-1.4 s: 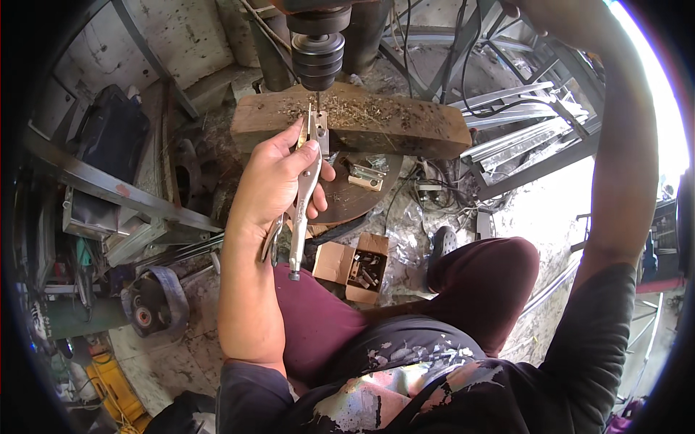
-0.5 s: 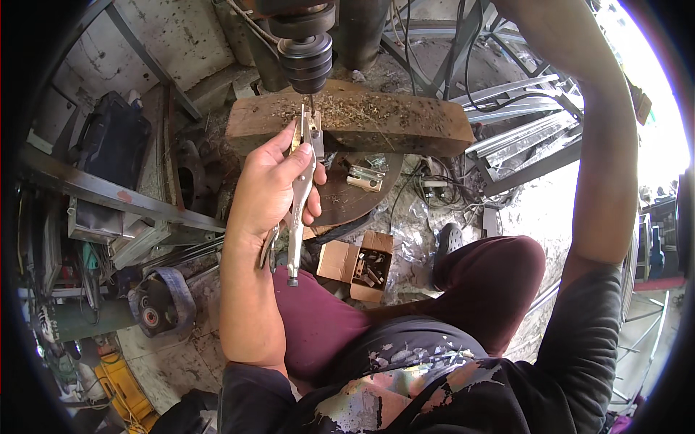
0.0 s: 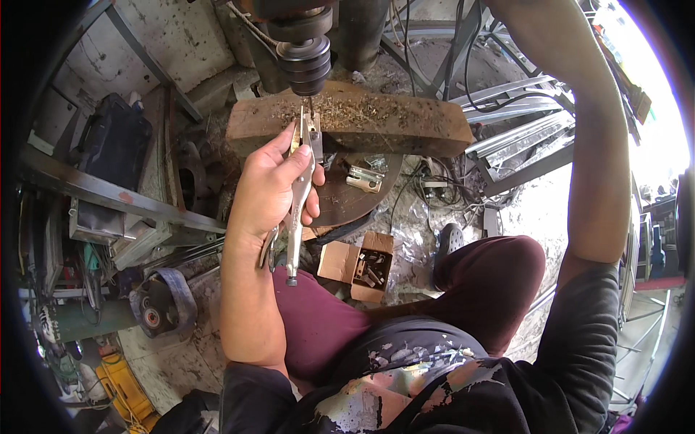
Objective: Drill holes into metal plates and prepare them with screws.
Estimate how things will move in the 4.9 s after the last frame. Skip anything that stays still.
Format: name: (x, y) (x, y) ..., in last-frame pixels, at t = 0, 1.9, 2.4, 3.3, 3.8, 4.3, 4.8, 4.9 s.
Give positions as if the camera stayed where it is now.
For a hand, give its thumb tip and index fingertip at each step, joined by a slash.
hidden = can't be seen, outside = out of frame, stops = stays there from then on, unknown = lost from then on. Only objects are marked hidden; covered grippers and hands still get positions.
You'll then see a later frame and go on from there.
silver locking pliers: (300, 193) (296, 193) (307, 184) (308, 182) (306, 182) (302, 178) (312, 172) (307, 174)
small metal latch plate: (314, 133) (311, 128) (315, 125) (315, 124) (313, 125) (316, 122) (319, 115) (312, 119)
left hand: (310, 145)/(314, 128) (305, 144)/(317, 137) (311, 135)/(315, 116) (310, 134)/(313, 114) (308, 133)/(311, 114) (308, 134)/(314, 117) (311, 124)/(322, 119) (304, 127)/(314, 125)

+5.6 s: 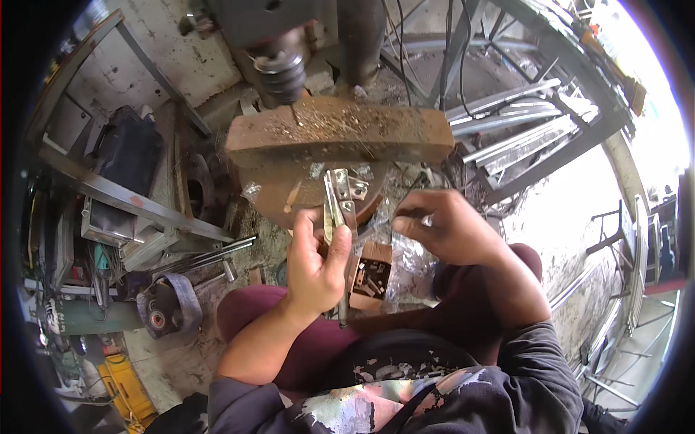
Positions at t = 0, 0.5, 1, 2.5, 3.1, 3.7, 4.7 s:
silver locking pliers: (339, 244) (368, 271) (353, 275) (386, 300) (387, 301) (390, 307) (397, 311)
small metal latch plate: (342, 192) (385, 244) (380, 229) (380, 279) (384, 273) (384, 274) hidden
left hand: (341, 226)/(334, 216) (381, 271)/(371, 250) (344, 234)/(386, 265) (387, 304)/(394, 311) (392, 322)/(400, 323) (406, 323)/(408, 326) (405, 335)/(403, 335)
right hand: (399, 224)/(404, 217) (416, 256)/(394, 238) (432, 263)/(417, 265) (389, 298)/(392, 325) (374, 299)/(380, 306) (374, 285)/(383, 297) (379, 296)/(385, 296)

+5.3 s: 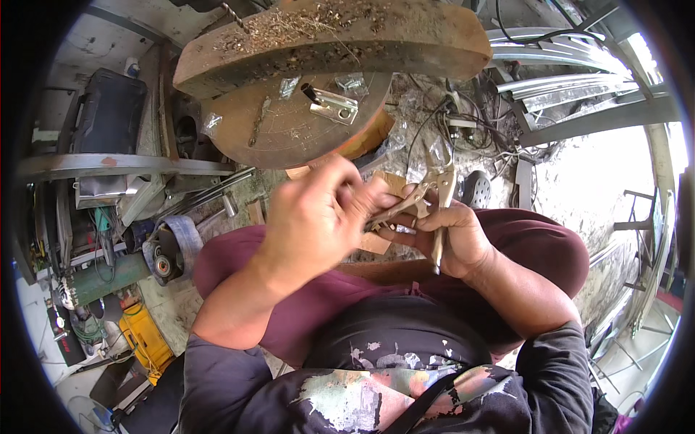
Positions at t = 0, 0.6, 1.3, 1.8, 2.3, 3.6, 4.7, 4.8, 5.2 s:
silver locking pliers: (434, 201) (431, 198) (403, 226) (398, 226) (394, 230) (351, 210) (302, 159) (289, 146) (285, 127)
small metal latch plate: (333, 106) (338, 103) (335, 146) (356, 162) (365, 170) (321, 124) (269, 69) (255, 62) (264, 52)
left hand: (377, 185)/(357, 188) (334, 93)/(327, 85) (329, 94)/(343, 126) (354, 116)/(361, 146) (364, 125)/(364, 152) (248, 129)/(344, 136) (274, 91)/(283, 81) (262, 81)/(269, 70) (272, 64)/(279, 54)
right hand: (424, 223)/(407, 188) (422, 219)/(399, 212) (402, 255)/(383, 257) (396, 257)/(383, 261) (388, 256)/(386, 273) (343, 247)/(352, 257) (325, 18)/(404, 26) unknown

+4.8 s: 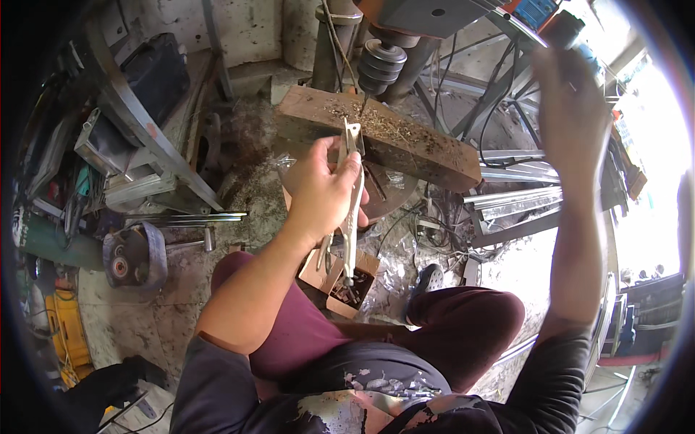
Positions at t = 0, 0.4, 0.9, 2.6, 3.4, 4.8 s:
silver locking pliers: (351, 206) (344, 191) (345, 188) (332, 191) (332, 173) (327, 162)
small metal latch plate: (354, 138) (354, 132) (359, 129) (357, 128) (352, 114) (352, 112)
left hand: (359, 155)/(351, 146) (362, 145)/(355, 137) (361, 142)/(364, 144) (355, 139)/(360, 136) (348, 128)/(356, 130) (344, 124)/(348, 112)
right hand: (530, 55)/(543, 57) outside (534, 35)/(541, 24) (525, 59)/(520, 44) (535, 12)/(531, 4) (540, 66)/(527, 51)

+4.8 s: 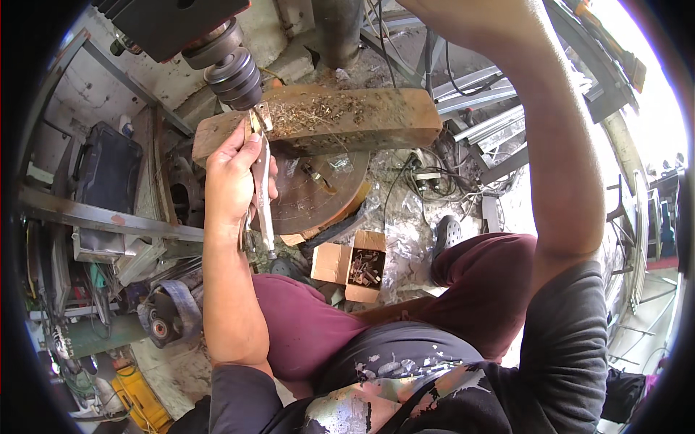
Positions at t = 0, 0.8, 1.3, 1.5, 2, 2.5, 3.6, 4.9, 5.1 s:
silver locking pliers: (261, 179) (261, 184) (259, 185) (261, 184) (260, 181) (266, 180) (315, 264) (377, 274) (382, 291)
small metal latch plate: (263, 117) (263, 117) (262, 117) (264, 117) (263, 116) (263, 116) (350, 183) (379, 237) (376, 262)
left hand: (256, 136)/(262, 117) (256, 136)/(268, 120) (255, 137)/(266, 119) (257, 137)/(267, 119) (254, 133)/(268, 126) (259, 133)/(271, 120) (331, 206)/(338, 242) (379, 265)/(379, 254) (388, 299)/(389, 293)

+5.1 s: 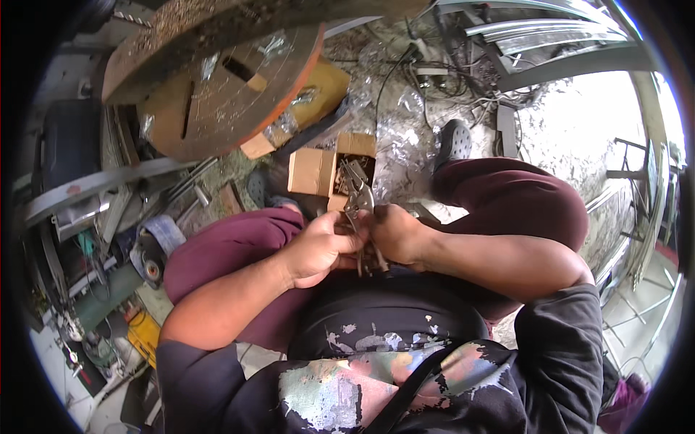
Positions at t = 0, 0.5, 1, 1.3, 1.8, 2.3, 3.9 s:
silver locking pliers: (363, 214) (363, 216) (360, 217) (360, 220) (352, 226) (359, 228) hidden
left hand: (366, 228)/(371, 218) (375, 248)/(382, 238) (373, 254)/(386, 251) (368, 260)/(382, 258) (365, 242)/(377, 247) (374, 258)/(379, 258) (303, 107)/(301, 80)
right hand: (359, 213)/(359, 229) (355, 214)/(369, 230) (358, 217)/(367, 239) (355, 221)/(367, 240) (350, 220)/(351, 244) (354, 232)/(359, 253) (623, 83)/(613, 74)

